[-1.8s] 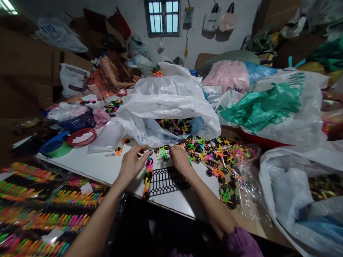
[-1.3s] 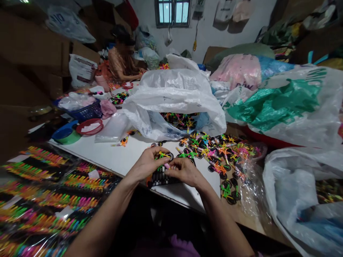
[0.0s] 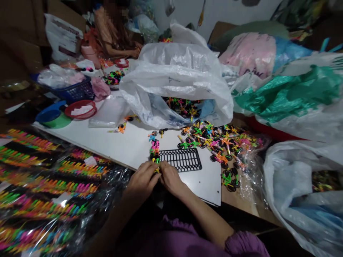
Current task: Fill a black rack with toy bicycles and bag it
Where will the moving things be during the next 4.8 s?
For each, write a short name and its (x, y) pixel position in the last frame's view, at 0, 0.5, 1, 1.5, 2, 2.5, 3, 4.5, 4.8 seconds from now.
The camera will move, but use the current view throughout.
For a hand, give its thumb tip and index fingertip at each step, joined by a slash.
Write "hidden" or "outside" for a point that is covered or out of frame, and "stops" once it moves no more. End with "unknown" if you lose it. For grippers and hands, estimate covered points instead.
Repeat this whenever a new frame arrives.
green and pink toy bicycle: hidden hidden (166, 144) (175, 143) (172, 147) (170, 149) (160, 149) hidden hidden
green toy bicycle: hidden hidden hidden hidden hidden hidden hidden (178, 149) (170, 160)
left hand: (156, 174)/(159, 167) (158, 179)/(164, 173) (155, 175)/(161, 171) (162, 152)/(164, 149) (172, 155)/(166, 157) (158, 156)/(160, 150) (163, 155)/(163, 153) (159, 151)/(157, 148) (156, 169)/(160, 166)
right hand: (159, 173)/(157, 170) (174, 138)/(172, 135) (174, 145)/(175, 146) (169, 153)/(172, 154) (172, 155)/(171, 154) (167, 156)/(166, 155) (162, 158)/(160, 155) (174, 158)/(177, 158) (163, 165)/(162, 165)

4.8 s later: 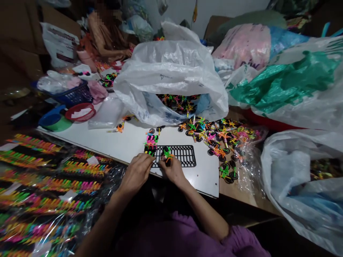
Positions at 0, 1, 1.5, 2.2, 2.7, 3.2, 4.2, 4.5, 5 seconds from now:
black plastic rack: (171, 156) (171, 156) (167, 160) (170, 154) (173, 156) (173, 156) (178, 163) (175, 163) (171, 156)
green toy bicycle: (167, 153) (155, 155) (151, 158) (156, 155) hidden hidden hidden hidden hidden
yellow toy bicycle: hidden hidden hidden (168, 132) (168, 143) (161, 146) (165, 147) (162, 146) (157, 139)
orange toy bicycle: hidden hidden hidden hidden hidden hidden (183, 126) (182, 137) (180, 132)
left hand: (153, 162)/(157, 159) (156, 164)/(155, 168) (153, 168)/(152, 168) (155, 166)/(159, 162) (157, 147)/(161, 145) (157, 146)/(162, 143) (164, 155)/(167, 154) (161, 155)/(162, 153) (159, 149)/(159, 147)
right hand: (161, 159)/(160, 159) (182, 142)/(178, 140) (187, 130)/(182, 132) (171, 135)/(173, 136) (166, 150)/(163, 146) (165, 153)/(161, 148) (198, 136)/(198, 137) (184, 144)/(188, 147) (180, 142)/(181, 143)

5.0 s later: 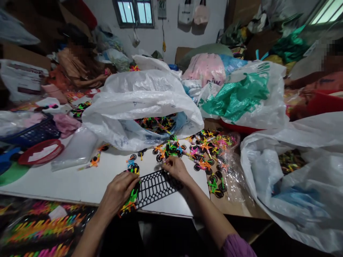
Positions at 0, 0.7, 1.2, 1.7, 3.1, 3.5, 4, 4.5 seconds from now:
black plastic rack: (154, 187) (149, 190) (149, 191) (148, 189) (146, 191) (143, 193) (149, 191) (150, 190)
yellow toy bicycle: (136, 171) hidden hidden (130, 178) (129, 176) (126, 179) hidden hidden
orange toy bicycle: (161, 155) (154, 157) (132, 184) (148, 190) (129, 198) (126, 202) (132, 202) hidden
orange and yellow toy bicycle: hidden hidden hidden hidden hidden (155, 156) (149, 164) (150, 173)
left hand: (138, 182)/(139, 179) (137, 182)/(135, 174) (147, 184)/(146, 181) (125, 210)/(128, 201) (129, 212)/(133, 208) (122, 197)/(123, 188) (134, 185)/(136, 183) (137, 180)/(139, 178)
right hand: (163, 167)/(164, 167) (160, 163)/(161, 165) (143, 204)/(143, 203) (143, 198)/(144, 196) (152, 150)/(153, 148) (161, 160)/(157, 158) (154, 170)/(153, 170) (149, 178)/(150, 176)

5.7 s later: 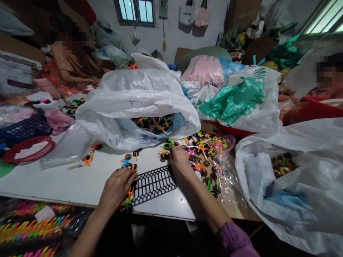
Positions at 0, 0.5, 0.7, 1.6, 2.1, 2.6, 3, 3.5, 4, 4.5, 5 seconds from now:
black plastic rack: (150, 185) (142, 188) (142, 188) (145, 183) (145, 183) (148, 187) (148, 189) (141, 195) stops
green and orange toy bicycle: (165, 153) (144, 163) (144, 170) (138, 196) hidden hidden hidden hidden hidden hidden hidden
green toy bicycle with yellow handlebar: hidden hidden hidden hidden hidden (163, 154) (162, 153) (150, 155) (142, 167) (140, 178) (137, 184)
left hand: (137, 174)/(137, 173) (152, 163)/(151, 163) (157, 171)/(153, 173) (137, 202)/(139, 194) (131, 190)/(135, 182) (136, 180)/(137, 179) (137, 181)/(139, 178) (147, 162)/(144, 164) (143, 171)/(134, 182) (137, 179)/(134, 167) (139, 182)/(138, 177)
right hand: (171, 154)/(171, 153) (152, 176)/(152, 174) (151, 184)/(155, 183) (144, 199)/(140, 197) (163, 155)/(160, 155) (163, 165)/(162, 165) (165, 157)/(167, 158) (151, 165)/(152, 164) (146, 178)/(145, 178) (142, 192)/(140, 197) (142, 184)/(143, 180)

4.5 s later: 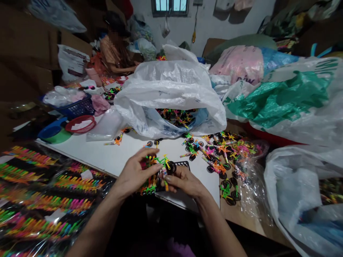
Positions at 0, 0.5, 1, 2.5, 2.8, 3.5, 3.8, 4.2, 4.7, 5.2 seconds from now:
black plastic rack: (165, 177) (165, 177) (165, 177) (166, 181) (166, 184) (162, 171) stops
green toy bicycle with yellow handlebar: (163, 164) (161, 169) (166, 172) (158, 161) (159, 164) (156, 157) stops
green toy bicycle with orange trim: hidden hidden hidden (189, 141) (173, 152) (175, 150) (168, 163) (164, 167) stops
left hand: (161, 165)/(158, 153) (163, 167)/(161, 163) (167, 170)/(165, 167) (161, 170)/(161, 170) (160, 172)/(161, 172) (158, 157)/(158, 158) (155, 174)/(156, 171) (157, 181)/(157, 175) (161, 175)/(156, 178) (163, 175)/(157, 181)
right hand: (165, 178)/(161, 182) (165, 170)/(165, 166) (173, 171)/(171, 167) (184, 155)/(183, 157) (174, 162)/(173, 164) (171, 161)/(174, 161) (163, 172)/(166, 172) (159, 178)/(158, 177) (163, 181)/(161, 182) (163, 179)/(164, 183)

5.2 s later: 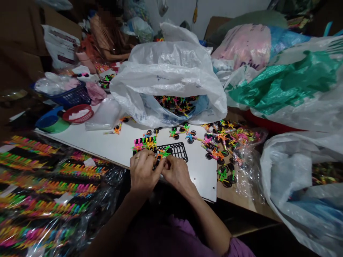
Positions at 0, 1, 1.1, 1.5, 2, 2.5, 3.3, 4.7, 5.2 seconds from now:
black plastic rack: (161, 154) (162, 157) (161, 158) (162, 159) (162, 158) (163, 162) (163, 165) (162, 163) (160, 162)
green toy bicycle with orange trim: (163, 154) (160, 159) (158, 160) (158, 162) (157, 164) (156, 166) hidden hidden (154, 165)
green toy bicycle: (174, 133) (174, 133) (174, 133) (174, 133) (174, 133) (173, 133) (160, 147) hidden (157, 145)
green and pink toy bicycle: (184, 128) (184, 128) (184, 128) (184, 128) (184, 128) (184, 128) (184, 128) (173, 136) (171, 137)
left hand: (164, 159)/(157, 165) (159, 168)/(161, 165) (158, 168)/(160, 165) (154, 164)/(155, 159) (143, 151)/(142, 153) (157, 151)/(158, 151) (159, 153)/(160, 146) (162, 156)/(163, 150) unknown
right hand: (163, 164)/(164, 168) (162, 167)/(159, 166) (161, 166)/(159, 166) (160, 169)/(159, 167) (159, 171)/(159, 170) (179, 131)/(176, 132) (164, 154)/(160, 153) (177, 143)/(175, 144) (178, 142)/(179, 140)

